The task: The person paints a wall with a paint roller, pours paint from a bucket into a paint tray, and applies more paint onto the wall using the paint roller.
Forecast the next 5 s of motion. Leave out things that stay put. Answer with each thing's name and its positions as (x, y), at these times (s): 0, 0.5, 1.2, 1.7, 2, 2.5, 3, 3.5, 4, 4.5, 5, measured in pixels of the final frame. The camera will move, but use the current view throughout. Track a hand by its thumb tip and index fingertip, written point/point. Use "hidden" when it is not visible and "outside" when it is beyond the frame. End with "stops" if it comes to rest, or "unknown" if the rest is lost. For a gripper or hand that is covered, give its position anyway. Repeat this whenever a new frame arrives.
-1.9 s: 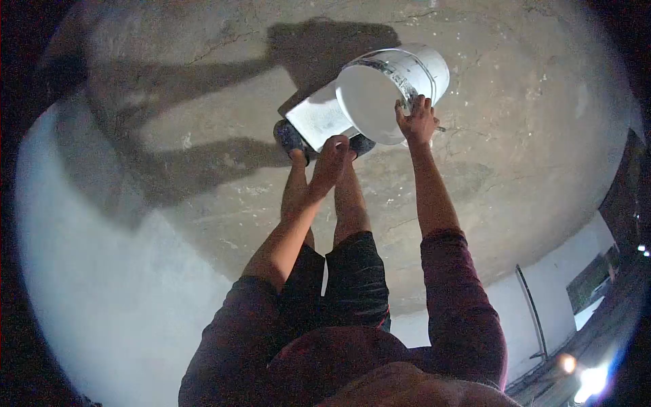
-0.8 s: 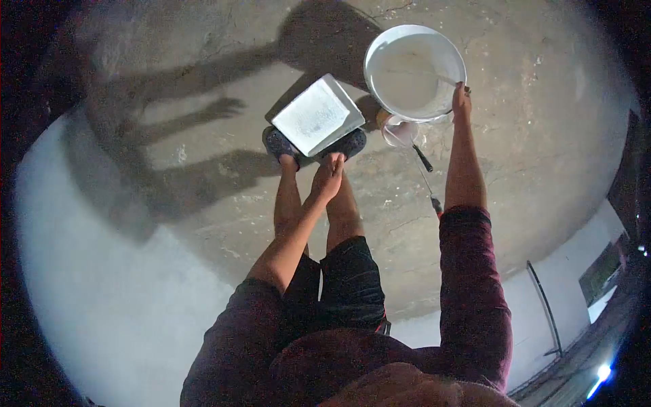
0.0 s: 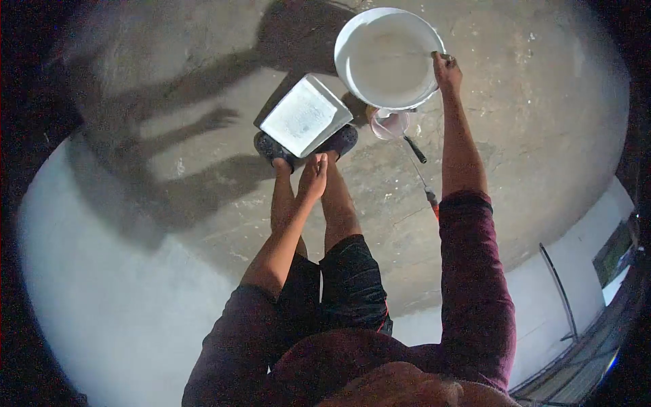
large white paint bucket: (390, 59) (354, 60) (347, 90) (351, 89) (349, 86) (345, 88) (347, 92) (345, 92) (349, 93) (352, 96) (382, 60)
left hand: (327, 162)/(320, 157) (296, 121)/(305, 117) (321, 132)/(322, 130) (338, 130)/(336, 123) (340, 127)/(338, 119) (340, 130)/(339, 125) (340, 127)/(337, 123) (341, 130)/(335, 125) (343, 130)/(339, 126) (347, 141)/(335, 134) (352, 144)/(333, 126)
right hand: (432, 53)/(442, 60) (388, 50)/(407, 53) (340, 85)/(363, 72) (327, 96)/(345, 87) (320, 96)/(339, 86) (314, 101)/(328, 90) (318, 102)/(334, 91) (318, 103)/(334, 92) (318, 103)/(334, 93) (340, 104)/(355, 88) (424, 47)/(428, 43)

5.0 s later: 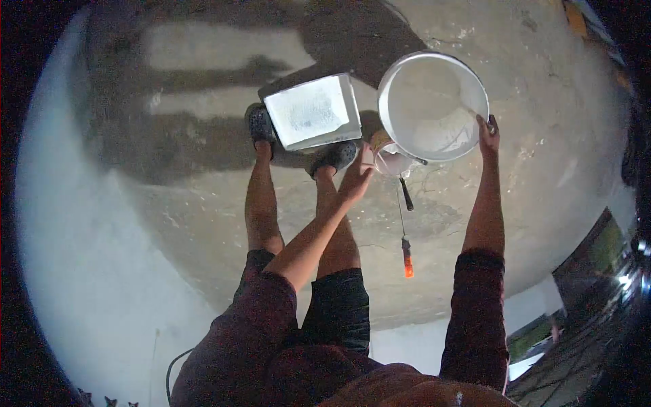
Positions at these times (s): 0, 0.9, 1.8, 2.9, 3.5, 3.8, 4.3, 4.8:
small paint roller with black handle: (402, 180) (402, 180) (404, 181) (421, 193) (411, 187) (423, 198) (392, 209) (327, 163)
left hand: (371, 170)/(361, 143) (396, 179)/(392, 162) (283, 167)/(284, 165) (306, 204)/(304, 202) (307, 211)/(309, 206) (312, 212)/(309, 207) (288, 198)/(282, 188) (277, 104)/(268, 103)
right hand: (477, 119)/(481, 117) (518, 250)/(511, 208) (407, 198)/(415, 201) (418, 205)/(419, 207) (403, 204)/(411, 200) (415, 218)/(425, 212) (389, 248)/(376, 243) (313, 189)/(303, 190)

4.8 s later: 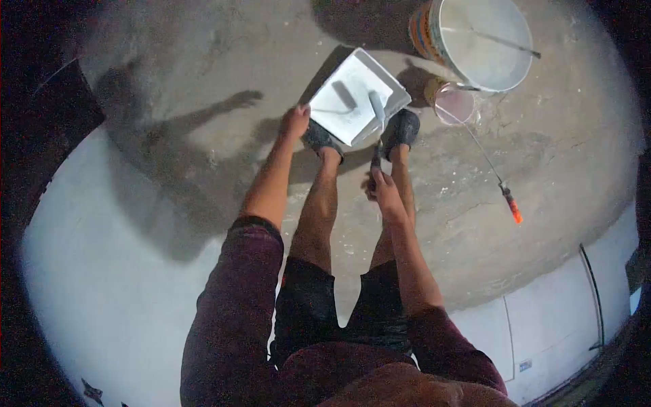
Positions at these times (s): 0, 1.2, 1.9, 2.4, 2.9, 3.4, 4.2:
white paint tray: (357, 97) (339, 116) (335, 124) (321, 159) (314, 190) (311, 211) (318, 248)
small paint roller with black handle: (379, 137) (326, 168) (328, 169) (320, 194) (313, 211) (316, 227) (328, 256)
left hand: (310, 108)/(304, 112) (322, 246)/(323, 241) (362, 303)/(369, 297) (374, 303)/(378, 297) (373, 308)/(378, 305) (371, 308)/(379, 304) (376, 321)/(381, 317)
right hand: (376, 168)/(369, 174) (330, 196)/(337, 185) (345, 185)/(347, 184) (343, 203)/(341, 202) (335, 214)/(331, 212) (335, 229)/(333, 227) (340, 257)/(342, 254)

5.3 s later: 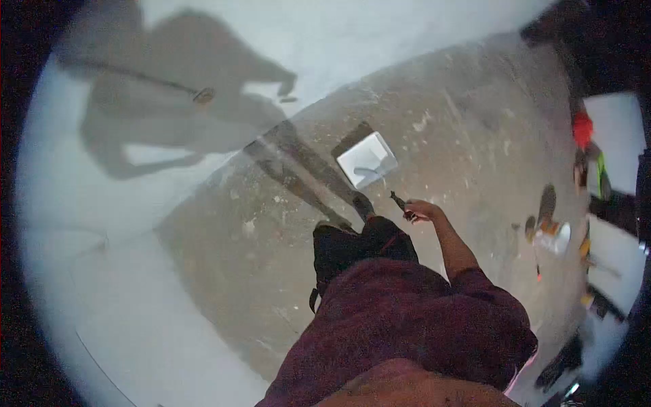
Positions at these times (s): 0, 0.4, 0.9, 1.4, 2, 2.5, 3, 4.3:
small paint roller with black handle: (390, 189) (416, 220) (361, 270) (342, 275) (367, 272) (366, 251) (364, 247) (401, 249)
left hand: (296, 317)/(295, 314) (257, 299)/(257, 295) (227, 257)/(228, 253) (248, 201)/(250, 197) (226, 228)/(228, 224) (217, 242)/(219, 242) (228, 234)/(229, 236) (269, 247)/(269, 253)
right hand: (403, 207)/(405, 213) (408, 235)/(411, 241) (342, 293)/(348, 290) (315, 304)/(325, 291) (335, 289)/(343, 287) (337, 274)/(343, 272) (341, 276)/(347, 274) (389, 281)/(388, 273)

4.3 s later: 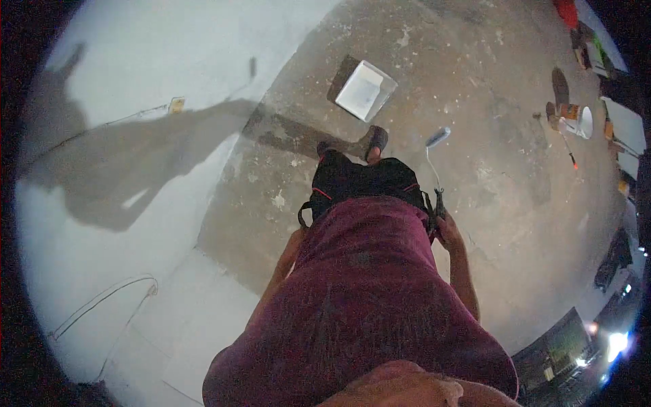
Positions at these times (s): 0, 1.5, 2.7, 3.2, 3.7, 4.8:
small paint roller with black handle: (436, 179) (452, 159) (383, 169) (371, 96) (362, 90) (359, 96)
left hand: (302, 223)/(306, 231) (322, 198)/(322, 193) (282, 221)/(286, 217) (331, 132)/(330, 127) (335, 112)/(335, 105) (330, 112)/(331, 108)
right hand: (436, 217)/(433, 210) (441, 187)/(443, 187) (371, 190)/(378, 192) (363, 110)/(370, 104) (351, 102)/(360, 95) (349, 111)/(357, 102)

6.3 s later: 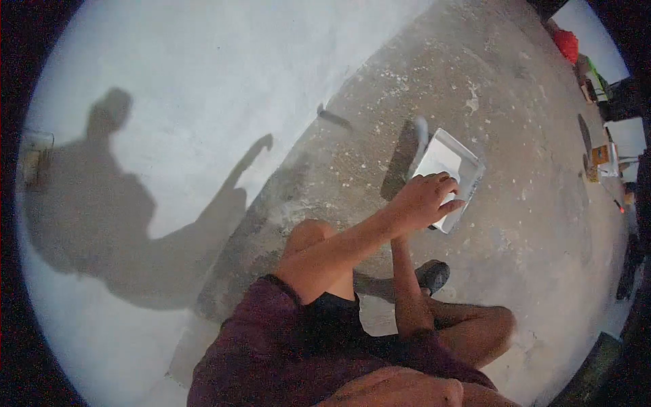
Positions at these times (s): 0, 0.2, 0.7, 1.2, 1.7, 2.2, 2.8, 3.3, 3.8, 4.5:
small paint roller with black handle: (416, 158) (352, 111) (319, 97) (317, 102) (300, 131) (296, 140) (286, 157) (280, 168) (353, 66) (334, 97)
left hand: (457, 206)/(449, 196) (460, 215)/(455, 202) (459, 225)/(454, 212) (458, 232)/(453, 221) (458, 224)/(451, 211) (426, 194)/(416, 174) (435, 206)/(426, 184) stops
right hand: (394, 198)/(404, 191) (352, 144)/(356, 132) (318, 127)/(327, 110) (319, 133)/(327, 115) (311, 160)/(317, 140) (309, 176)/(313, 154) (301, 191)/(304, 168) (302, 200)/(303, 179) (347, 93)/(353, 82) (333, 127)/(338, 111)

